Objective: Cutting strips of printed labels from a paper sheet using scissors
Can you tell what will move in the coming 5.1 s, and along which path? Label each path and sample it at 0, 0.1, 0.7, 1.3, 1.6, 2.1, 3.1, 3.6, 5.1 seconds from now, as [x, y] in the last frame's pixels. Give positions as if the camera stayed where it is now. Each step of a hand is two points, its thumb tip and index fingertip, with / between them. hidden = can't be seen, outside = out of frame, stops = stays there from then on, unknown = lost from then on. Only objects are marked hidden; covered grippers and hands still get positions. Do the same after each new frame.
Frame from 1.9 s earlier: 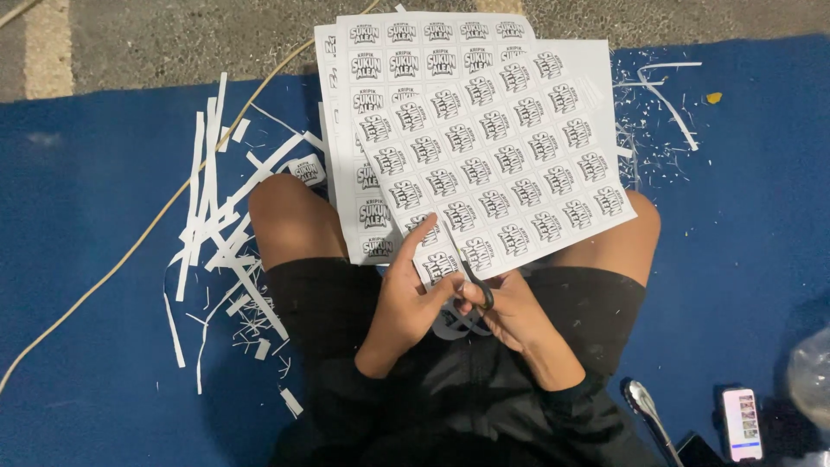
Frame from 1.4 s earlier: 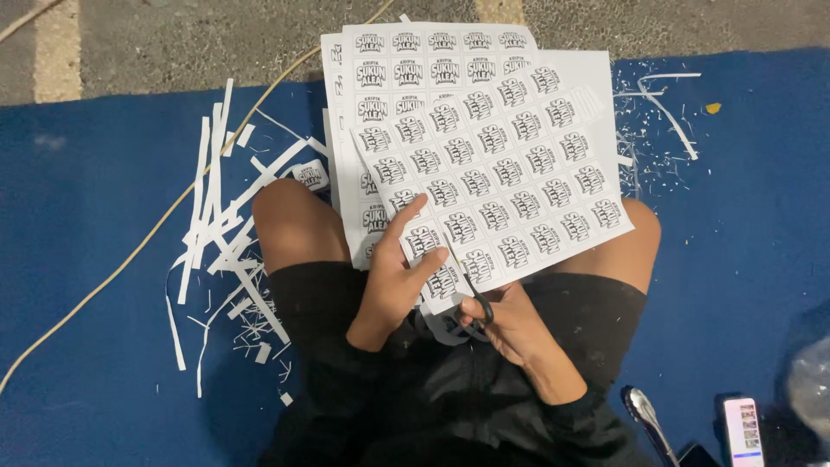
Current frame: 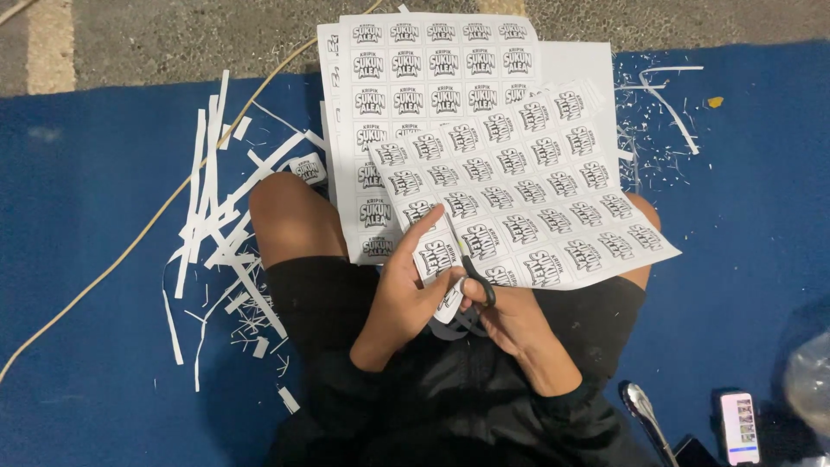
black-handled scissors: [469, 267] [469, 267] [465, 277] [467, 278] [468, 279] [468, 273] [465, 270] [468, 272] [473, 284]
printed label sheet: [516, 197] [514, 197] [507, 202] [506, 212] [506, 213] [513, 216] [508, 208] [505, 206] [500, 192]
left hand: [447, 266]/[424, 201] [448, 268]/[424, 204] [436, 235]/[415, 186] [439, 248]/[416, 183] [441, 253]/[417, 186] [450, 257]/[425, 188] [426, 223]/[420, 183] [433, 228]/[422, 162] [438, 246]/[424, 169]
right hand: [458, 278]/[465, 270] [456, 278]/[465, 269] [457, 286]/[463, 275] [459, 296]/[461, 293] [459, 291]/[447, 277] [464, 293]/[452, 276] [449, 275]/[455, 246] [456, 281]/[459, 245] [483, 314]/[476, 306]

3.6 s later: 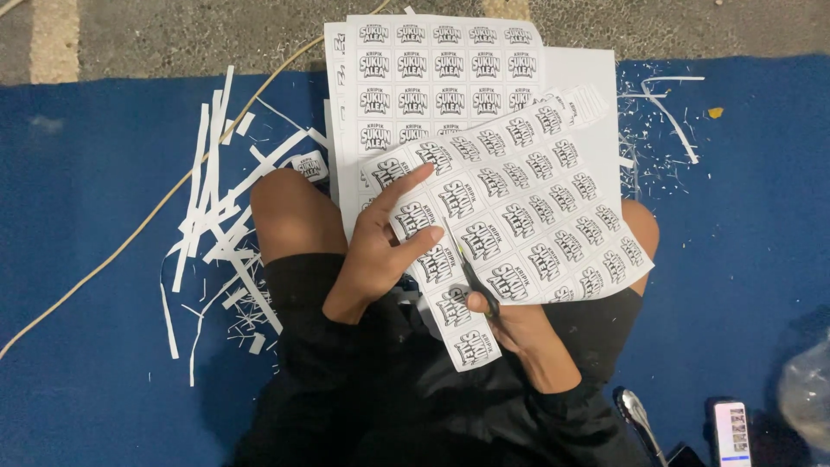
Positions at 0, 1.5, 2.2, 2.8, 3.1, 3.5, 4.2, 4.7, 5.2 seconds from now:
black-handled scissors: [471, 275] [476, 287] [477, 283] [478, 276] [475, 272] [476, 271] [477, 270] [477, 263] [476, 259]
printed label sheet: [510, 210] [503, 196] [510, 201] [516, 203] [521, 195] stops
left hand: [438, 229]/[429, 164] [441, 248]/[430, 171] [455, 262]/[451, 180] [449, 258]/[448, 177] [450, 252]/[445, 176] [452, 233]/[443, 162] [458, 245]/[446, 165] [460, 251]/[446, 172] [461, 257]/[449, 175]
right hand: [459, 283]/[462, 248] [484, 317]/[478, 308] [475, 323]/[468, 301] [473, 314]/[472, 286] [470, 311]/[470, 282] [470, 310]/[468, 281] [470, 309]/[467, 284] [474, 302]/[468, 282] [469, 297]/[463, 270]

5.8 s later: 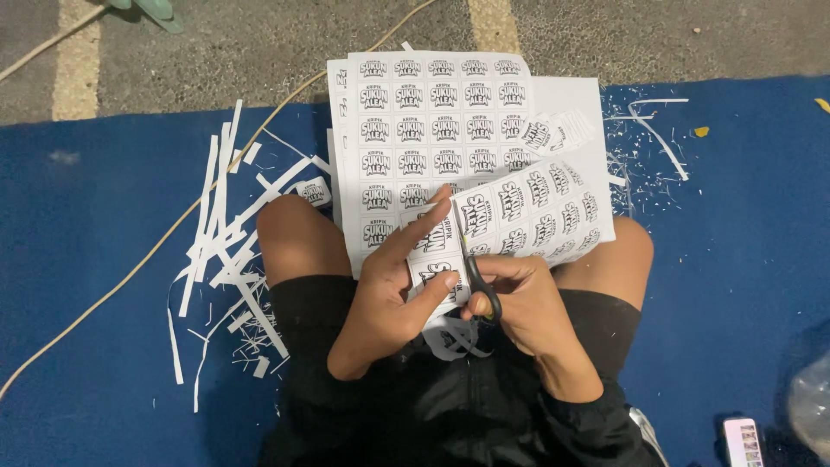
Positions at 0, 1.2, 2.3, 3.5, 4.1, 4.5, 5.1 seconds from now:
black-handled scissors: [472, 267] [481, 212] [479, 210] [634, 241] [802, 286] [745, 152] [491, 293]
printed label sheet: [521, 218] [542, 228] [542, 228] [530, 232] [602, 245] [541, 195] [474, 168]
strip of printed labels: [434, 253] [442, 226] [412, 177] [410, 89] stops
left hand: [456, 276]/[444, 202] [456, 215]/[449, 155] [456, 122]/[426, 81] [449, 170]/[435, 136] [466, 245]/[451, 207] [453, 249]/[418, 211] [453, 237]/[421, 178]
right hand: [466, 303]/[459, 273] [486, 213]/[471, 219] [487, 193]/[473, 191] [605, 238]/[626, 238] [735, 285]/[786, 258] [685, 146]/[722, 140] [472, 306]/[476, 269]

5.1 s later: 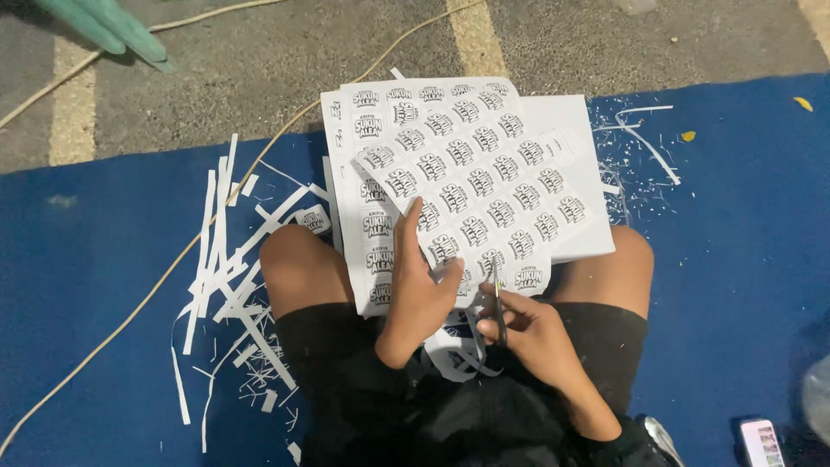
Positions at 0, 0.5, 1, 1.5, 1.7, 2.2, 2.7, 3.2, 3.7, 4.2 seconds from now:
black-handled scissors: [498, 309] [482, 330] [473, 321] stops
printed label sheet: [472, 188] [465, 188] [461, 186] [464, 191] [464, 193] [464, 194] [463, 196] [467, 201] [473, 204] [475, 212]
left hand: [456, 257]/[421, 201] [441, 250]/[422, 208] [439, 262]/[428, 228] [440, 276]/[421, 237] [439, 279]/[419, 234] [439, 284]/[418, 238] [441, 286]/[419, 239] [448, 293]/[425, 243] [454, 298]/[431, 244] [448, 275]/[433, 226]
right hand: [480, 324]/[480, 286] [475, 358]/[464, 349] [477, 342]/[450, 329] [475, 343]/[451, 324] [474, 345]/[451, 326] [474, 347]/[451, 326] [470, 352]/[453, 328] [475, 339]/[457, 323] [472, 329]/[459, 321] [469, 337]/[456, 324]

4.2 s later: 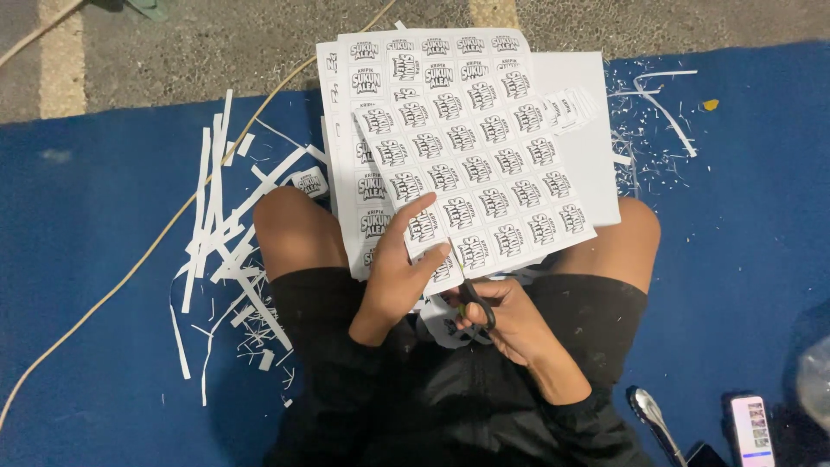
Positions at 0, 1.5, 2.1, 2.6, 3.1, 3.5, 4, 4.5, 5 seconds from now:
black-handled scissors: [468, 291] [467, 283] [472, 282] [472, 272] [470, 273] [471, 279] [476, 278] [478, 273] [478, 267]
printed label sheet: [475, 176] [476, 192] [488, 191] [504, 195] [507, 201] [509, 195] [522, 197] [520, 193] [521, 189]
left hand: [444, 243]/[430, 191] [437, 237]/[425, 188] [445, 249]/[433, 187] [452, 258]/[438, 189] [448, 266]/[424, 181] [449, 239]/[429, 173] [458, 250]/[437, 175] [462, 249]/[440, 174] [463, 257]/[444, 178]
right hand: [463, 306]/[451, 292] [458, 297]/[455, 296] [459, 298]/[461, 297] [458, 286]/[460, 283] [458, 283]/[467, 274] [457, 291]/[467, 279] [457, 286]/[468, 268] [460, 281]/[470, 255] [459, 265]/[469, 240]

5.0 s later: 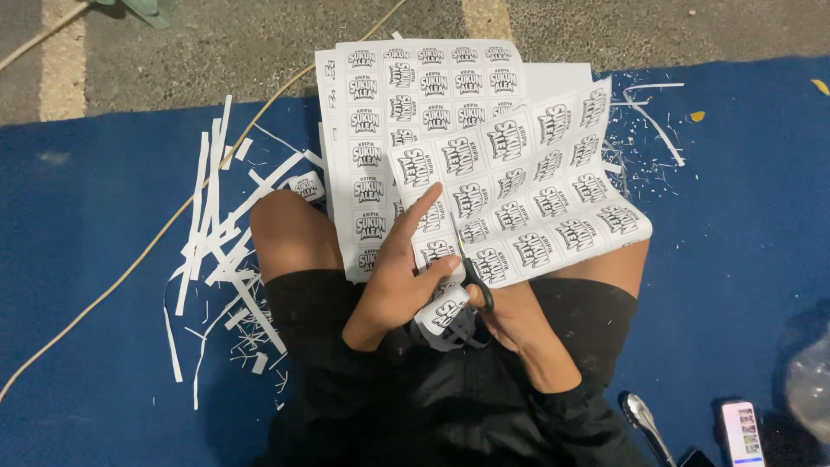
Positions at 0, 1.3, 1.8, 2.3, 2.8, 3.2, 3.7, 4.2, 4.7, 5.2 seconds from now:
black-handled scissors: [469, 270] [471, 264] [479, 258] [477, 247] [473, 250] [479, 260] [492, 319] [607, 260] [651, 283] [692, 244]
printed label sheet: [512, 195] [535, 209] [546, 214] [552, 209] [573, 197] [540, 196] [540, 196] [534, 198] [551, 222] [531, 220]
strip of printed labels: hidden [438, 248] [444, 244] [446, 248] [433, 244] [405, 170] [406, 192] [407, 189] [404, 166] [404, 166]
left hand: [455, 260]/[437, 184] [453, 230]/[442, 169] [465, 246]/[453, 182] [465, 253]/[454, 190] [440, 231]/[434, 170] [400, 120]/[408, 59] [447, 171]/[434, 132] [433, 181]/[428, 130] [459, 217]/[445, 221] [450, 222]/[426, 166]
right hand: [451, 267]/[461, 244] [435, 279]/[458, 223] [444, 276]/[468, 212] [444, 259]/[466, 204] [459, 264]/[465, 238] [483, 282]/[476, 299] [521, 356]/[476, 335] [577, 258]/[587, 254] [633, 305]/[621, 267] [676, 287]/[654, 207]

